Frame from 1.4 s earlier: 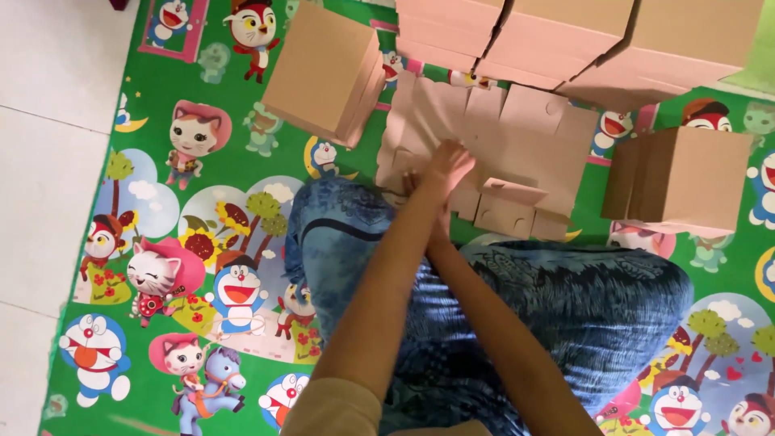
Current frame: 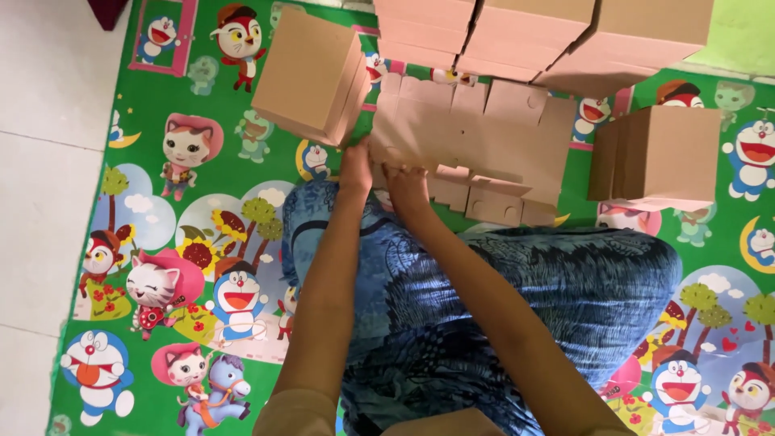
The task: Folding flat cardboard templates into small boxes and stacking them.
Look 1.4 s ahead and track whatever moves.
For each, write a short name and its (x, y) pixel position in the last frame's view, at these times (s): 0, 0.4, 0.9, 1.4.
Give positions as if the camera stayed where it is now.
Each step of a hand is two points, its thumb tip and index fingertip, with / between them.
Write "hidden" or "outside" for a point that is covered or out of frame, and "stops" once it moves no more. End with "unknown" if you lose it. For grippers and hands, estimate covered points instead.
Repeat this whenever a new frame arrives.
left hand: (367, 153)/(373, 144) (367, 156)/(365, 147) (359, 152)/(367, 141) (432, 147)/(445, 135)
right hand: (398, 186)/(386, 161) (385, 181)/(382, 172) (450, 187)/(451, 155) (561, 163)/(560, 128)

